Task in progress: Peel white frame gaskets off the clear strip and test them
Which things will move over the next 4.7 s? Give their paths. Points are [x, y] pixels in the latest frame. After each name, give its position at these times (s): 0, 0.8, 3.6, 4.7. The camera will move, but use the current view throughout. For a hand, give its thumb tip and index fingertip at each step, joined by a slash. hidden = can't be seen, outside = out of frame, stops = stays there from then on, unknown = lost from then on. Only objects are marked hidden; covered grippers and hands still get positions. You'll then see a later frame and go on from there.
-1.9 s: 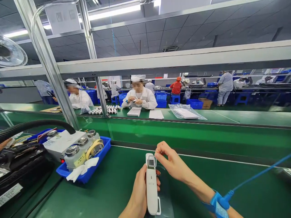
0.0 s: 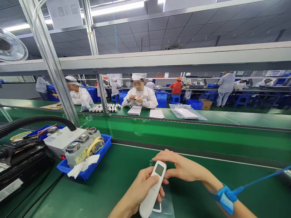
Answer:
white handheld thermometer: [153, 189] [176, 132] [148, 128] [148, 128]
clear plastic backing strip: [165, 194] [158, 180] hidden hidden
left hand: [162, 173]/[164, 177] [152, 169]/[149, 173] outside [194, 213]/[200, 217]
right hand: [163, 176]/[155, 163] [178, 139]/[177, 138] outside outside

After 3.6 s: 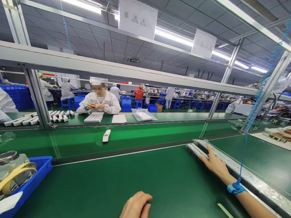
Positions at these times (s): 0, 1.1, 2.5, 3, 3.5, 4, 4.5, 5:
white frame gasket: hidden hidden hidden [183, 146] [195, 142] [125, 148] [131, 139] [123, 143]
clear strip of white gaskets: [218, 167] [214, 172] [212, 180] [153, 144] [123, 185] [119, 186] [119, 184] [115, 189]
left hand: [152, 204]/[155, 203] [144, 200]/[148, 201] [195, 157]/[189, 152] [158, 130]/[157, 128] [123, 176]/[118, 171] [113, 177]/[109, 170] [113, 176]/[114, 172] [116, 163]/[113, 159]
right hand: [199, 154]/[206, 145] [201, 151]/[207, 141] [209, 146]/[209, 142] [208, 148]/[209, 142] [196, 147]/[201, 138] [128, 147]/[130, 150] [127, 149]/[133, 142] [118, 158]/[125, 146]

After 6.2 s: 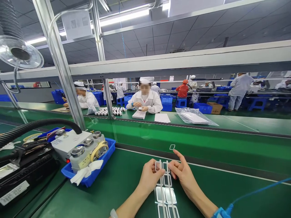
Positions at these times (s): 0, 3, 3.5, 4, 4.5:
clear strip of white gaskets: [165, 194] [164, 166] [164, 169] [165, 174] [164, 179]

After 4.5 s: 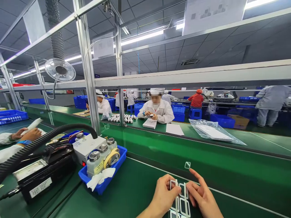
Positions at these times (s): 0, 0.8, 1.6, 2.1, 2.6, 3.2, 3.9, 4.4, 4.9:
clear strip of white gaskets: [179, 202] [179, 204] [180, 209] [180, 208] [180, 210] [180, 206] [180, 211] outside outside

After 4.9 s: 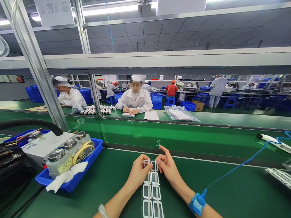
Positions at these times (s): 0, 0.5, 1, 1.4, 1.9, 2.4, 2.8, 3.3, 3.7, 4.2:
white frame gasket: [158, 143] [158, 142] [158, 142] [158, 143] [159, 142] [159, 142] [160, 141] [166, 140] [197, 135] [233, 130]
clear strip of white gaskets: [152, 191] [152, 191] [150, 189] [151, 188] [152, 191] [151, 191] [151, 190] [155, 190] [155, 184] [155, 184]
white handheld thermometer: [273, 141] [273, 141] [273, 141] [273, 141] [273, 141] [273, 141] [273, 141] [273, 141] [273, 141] [216, 128]
left hand: [153, 164]/[150, 162] [152, 164]/[150, 162] [153, 163]/[150, 161] [152, 163]/[150, 161] [151, 162]/[148, 155] [151, 162]/[147, 155] [151, 163]/[147, 155] [156, 176]/[161, 172] [157, 176]/[159, 167] [155, 173]/[157, 166]
right hand: [156, 156]/[159, 146] [156, 157]/[159, 146] [155, 158]/[158, 145] [156, 159]/[158, 146] [156, 158]/[159, 145] [157, 158]/[159, 145] [157, 157]/[159, 145] [162, 154]/[165, 143] [213, 136]/[211, 139] [221, 140]/[230, 132]

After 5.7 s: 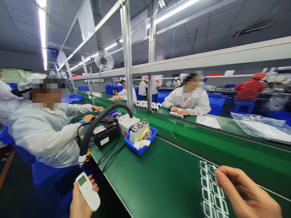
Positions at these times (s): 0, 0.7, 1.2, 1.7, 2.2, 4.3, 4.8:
white frame gasket: hidden [211, 166] [207, 168] [208, 170] [210, 173] hidden hidden
white handheld thermometer: [88, 191] [230, 177] [226, 174] [226, 176] [224, 180] [255, 142] [255, 142]
left hand: [82, 179]/[93, 174] [202, 162]/[217, 183] [202, 163]/[215, 183] [214, 174]/[214, 179] [215, 176]/[215, 184] [189, 196]/[190, 183] [208, 178]/[212, 166]

